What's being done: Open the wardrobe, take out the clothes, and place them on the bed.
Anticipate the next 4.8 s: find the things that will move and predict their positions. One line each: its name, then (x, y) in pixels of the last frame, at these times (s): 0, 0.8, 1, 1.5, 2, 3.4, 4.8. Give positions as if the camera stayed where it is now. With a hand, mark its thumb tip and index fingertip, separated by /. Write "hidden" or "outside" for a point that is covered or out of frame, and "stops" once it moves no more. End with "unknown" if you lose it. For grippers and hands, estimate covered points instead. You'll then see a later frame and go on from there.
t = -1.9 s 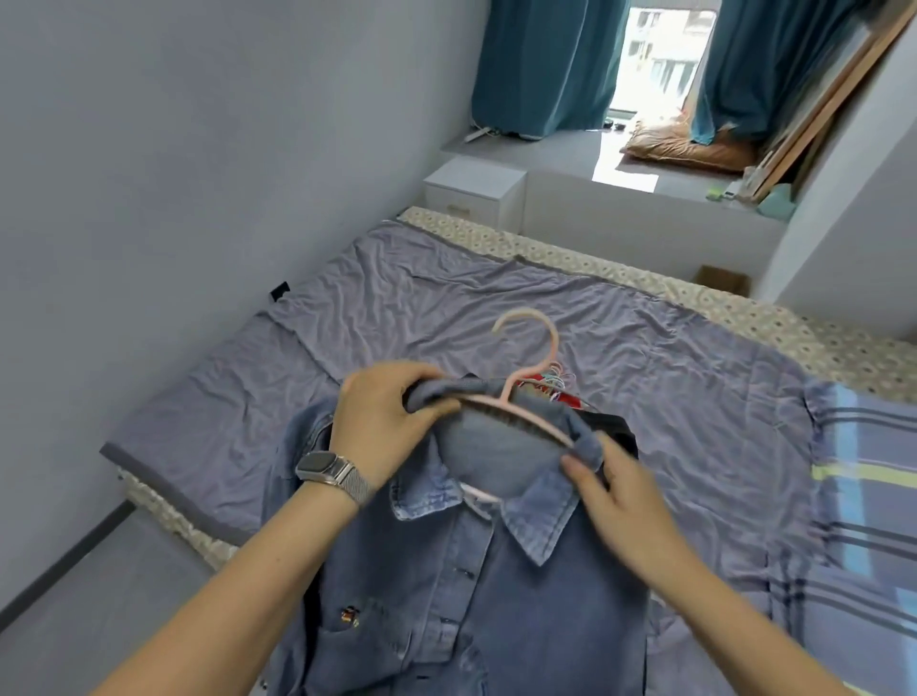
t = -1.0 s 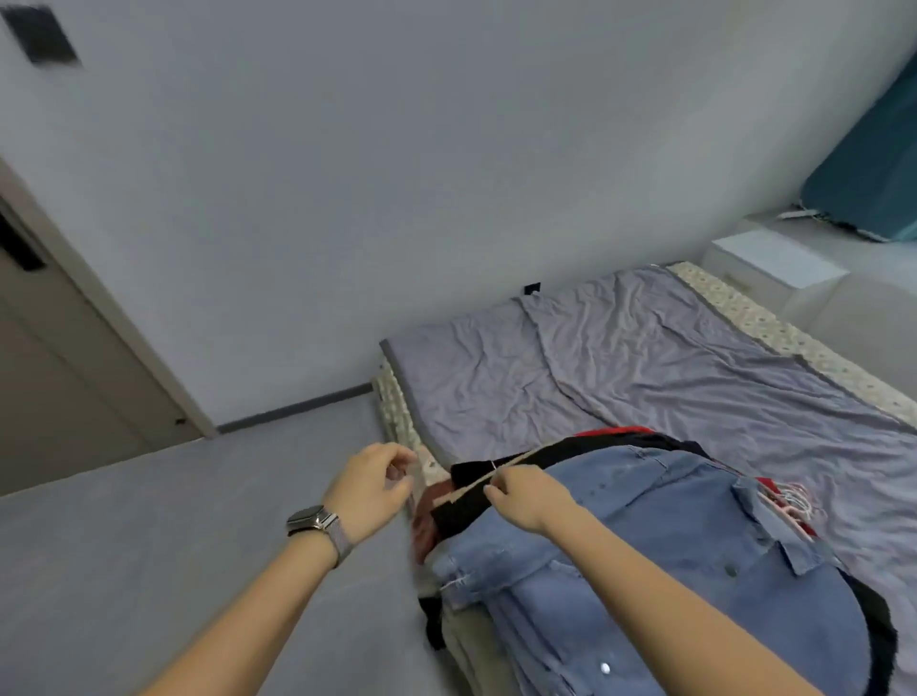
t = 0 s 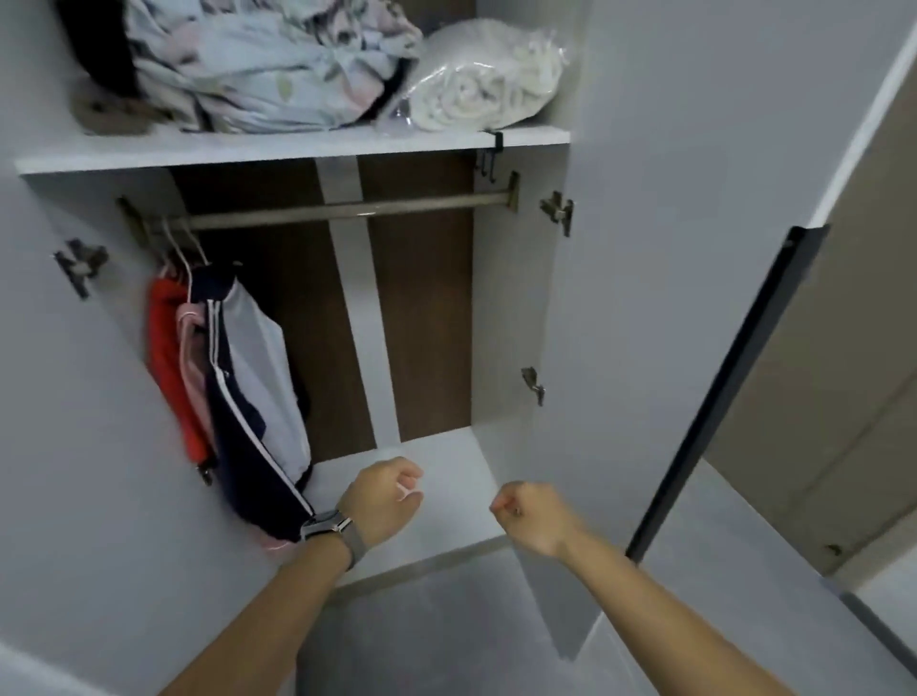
navy and white track jacket on hanger: (258, 402) (258, 402) (258, 402) (257, 406) (316, 383) (347, 377) (563, 447)
pink pajama shirt on hanger: (192, 359) (192, 359) (192, 359) (204, 368) (239, 394) (295, 373) (463, 470)
left hand: (417, 493)/(421, 478) (197, 361)/(196, 354) (195, 348)/(194, 340) (178, 339)/(178, 326) (206, 299)/(207, 305) (280, 315)/(283, 303) (474, 379)/(476, 366)
right hand: (501, 508)/(491, 511) (270, 383)/(265, 377) (231, 359)/(250, 323) (205, 295)/(210, 305) (259, 263)/(257, 272) (271, 306)/(278, 298) (545, 418)/(555, 454)

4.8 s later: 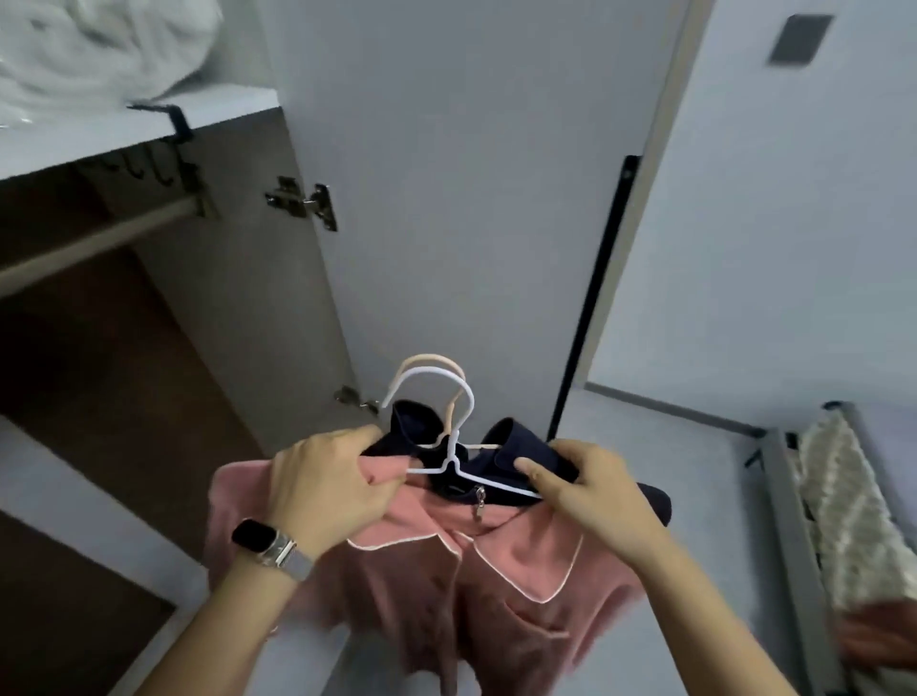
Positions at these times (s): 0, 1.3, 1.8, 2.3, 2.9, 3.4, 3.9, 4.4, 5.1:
navy and white track jacket on hanger: (502, 459) outside outside outside stops
pink pajama shirt on hanger: (451, 581) outside outside outside outside outside stops
left hand: (401, 476)/(377, 454) outside outside outside outside outside (766, 452)/(769, 440) (512, 528)/(502, 507) outside
right hand: (515, 458)/(545, 486) outside unknown

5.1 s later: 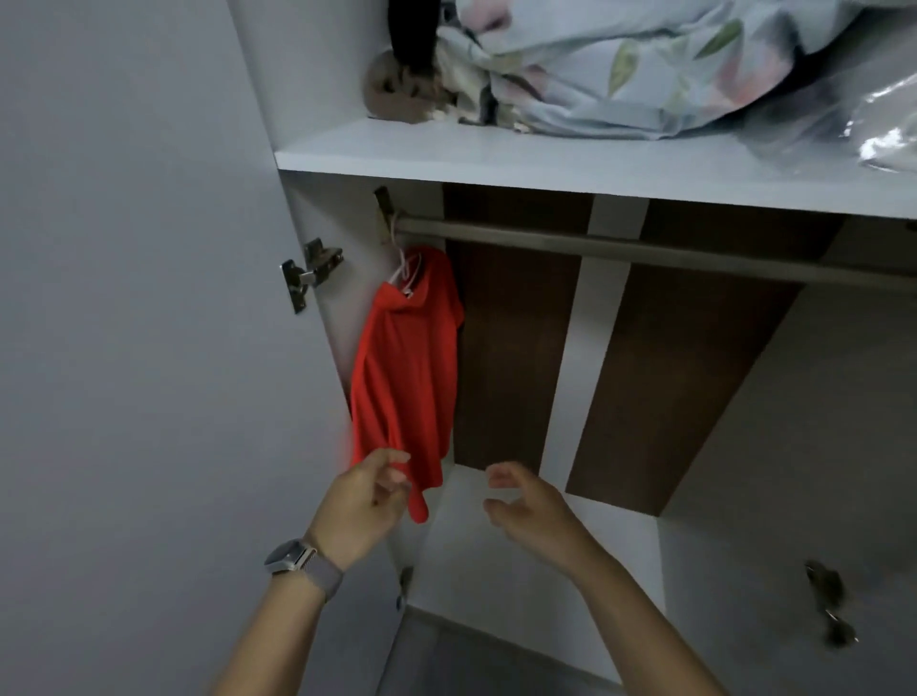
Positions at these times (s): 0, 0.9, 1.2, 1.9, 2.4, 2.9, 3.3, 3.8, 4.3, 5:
red polo shirt on hanger: (405, 380) (409, 359) (461, 389) (539, 501) outside hidden hidden hidden hidden hidden
left hand: (404, 481)/(413, 459) (349, 397)/(357, 375) (378, 386)/(387, 362) (533, 420)/(520, 419) (653, 664)/(648, 623) unknown
right hand: (481, 498)/(483, 466) (399, 285)/(394, 278) (464, 299)/(465, 301) (650, 446)/(673, 455) outside unknown

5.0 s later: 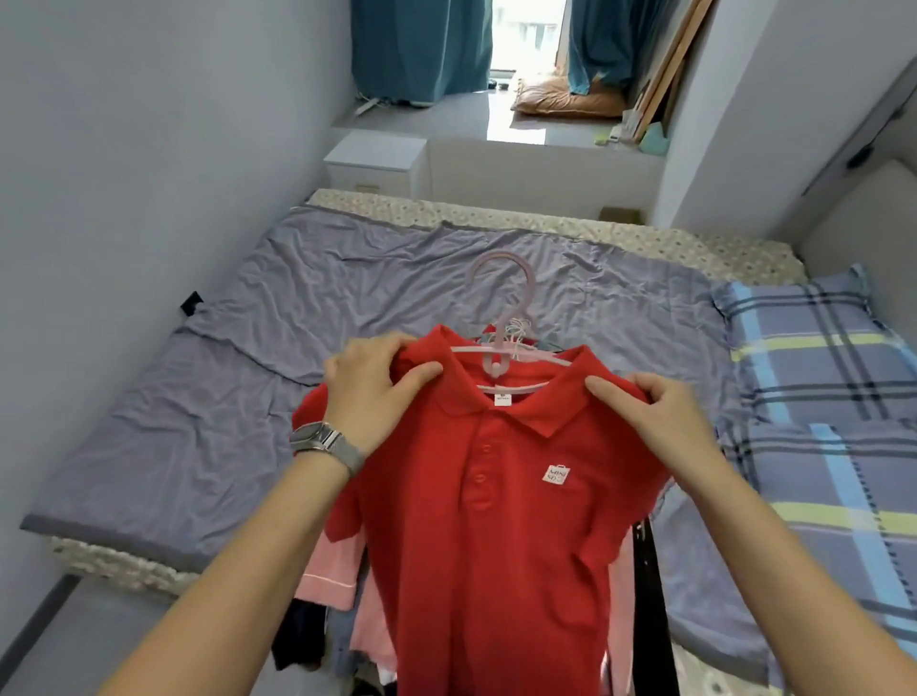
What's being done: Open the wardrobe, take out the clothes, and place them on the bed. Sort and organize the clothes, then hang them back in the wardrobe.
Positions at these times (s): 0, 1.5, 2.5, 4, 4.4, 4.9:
red polo shirt on hanger: (487, 531) (491, 520) (490, 507) (510, 498) (520, 554) (787, 633)
left hand: (439, 364)/(422, 352) (423, 575)/(410, 583) (433, 460)/(437, 456) (463, 405)/(454, 386) (473, 443)/(481, 431) (797, 489)/(796, 480)
right hand: (582, 382)/(607, 413) (553, 647)/(583, 627) (549, 529)/(543, 522) (528, 409)/(554, 423) (606, 465)/(618, 471) outside

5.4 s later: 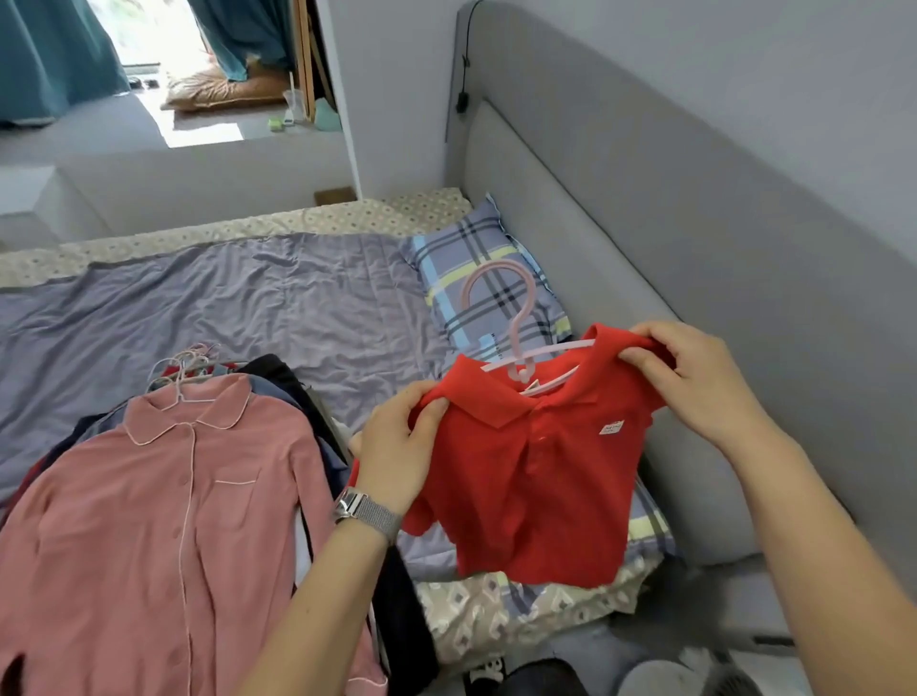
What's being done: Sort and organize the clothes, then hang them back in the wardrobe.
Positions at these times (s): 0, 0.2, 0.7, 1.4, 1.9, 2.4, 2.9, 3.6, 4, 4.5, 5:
pink pajama shirt on hanger: (172, 545) (172, 545) (172, 545) (172, 545) (172, 545) (172, 545) (147, 552) (315, 505) (393, 483) (454, 516) (493, 486)
red polo shirt on hanger: (530, 474) (533, 504) (527, 587) (477, 441) (384, 393) stops
left hand: (441, 393)/(456, 389) (436, 441)/(456, 424) (395, 541)/(402, 533) (360, 346)/(346, 345) (257, 441)/(262, 430) (86, 515)/(100, 499) (42, 505)/(50, 489) (215, 416)/(220, 425) (276, 401)/(291, 400) (338, 469)/(346, 466) (396, 369)/(395, 374)
right hand: (621, 350)/(617, 353) (643, 393)/(637, 393) (679, 470)/(667, 462) (486, 296)/(494, 285) (342, 419)/(349, 430) (244, 417)/(264, 383) (170, 418)/(196, 436) (358, 389)/(415, 381) (443, 371)/(511, 370) (543, 441)/(633, 423) (537, 338)/(562, 346)

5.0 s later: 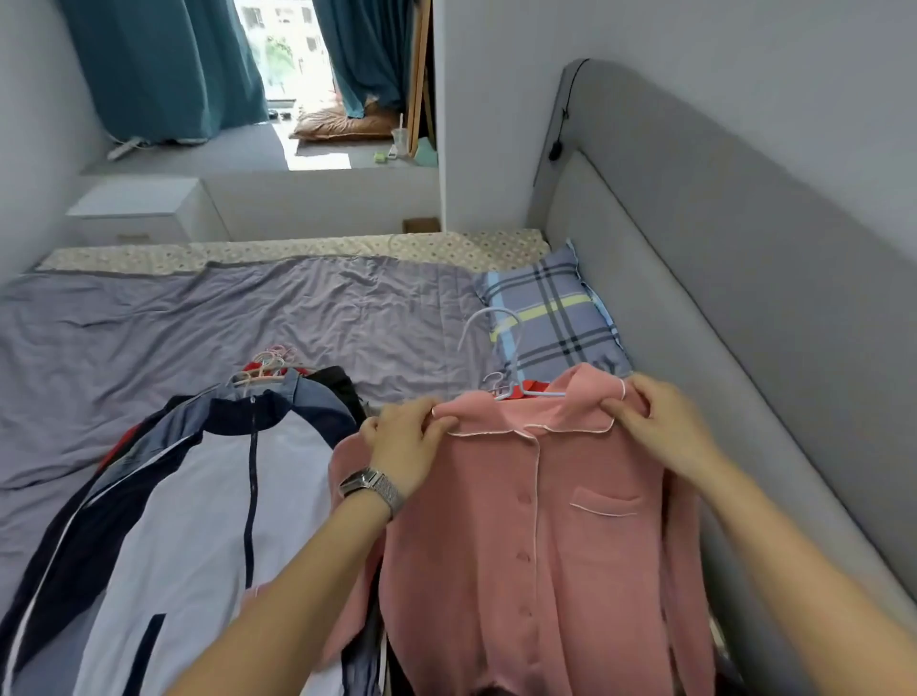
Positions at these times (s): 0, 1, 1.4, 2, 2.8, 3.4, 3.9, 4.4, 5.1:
navy and white track jacket on hanger: (215, 538) (215, 538) (215, 538) (220, 508) (263, 556) outside outside outside (550, 477)
pink pajama shirt on hanger: (530, 545) (519, 462) stops
left hand: (450, 409)/(449, 413) (232, 465)/(237, 453) (170, 484)/(177, 465) (141, 511)/(148, 487) (142, 503)/(156, 505) outside/(223, 695) outside outside/(430, 687) (387, 485)/(411, 460)
right hand: (599, 402)/(626, 415) (361, 423)/(357, 409) (315, 430)/(321, 408) (254, 429)/(281, 435) (319, 464)/(379, 451) (477, 634)/(552, 637) outside outside (564, 354)/(584, 366)

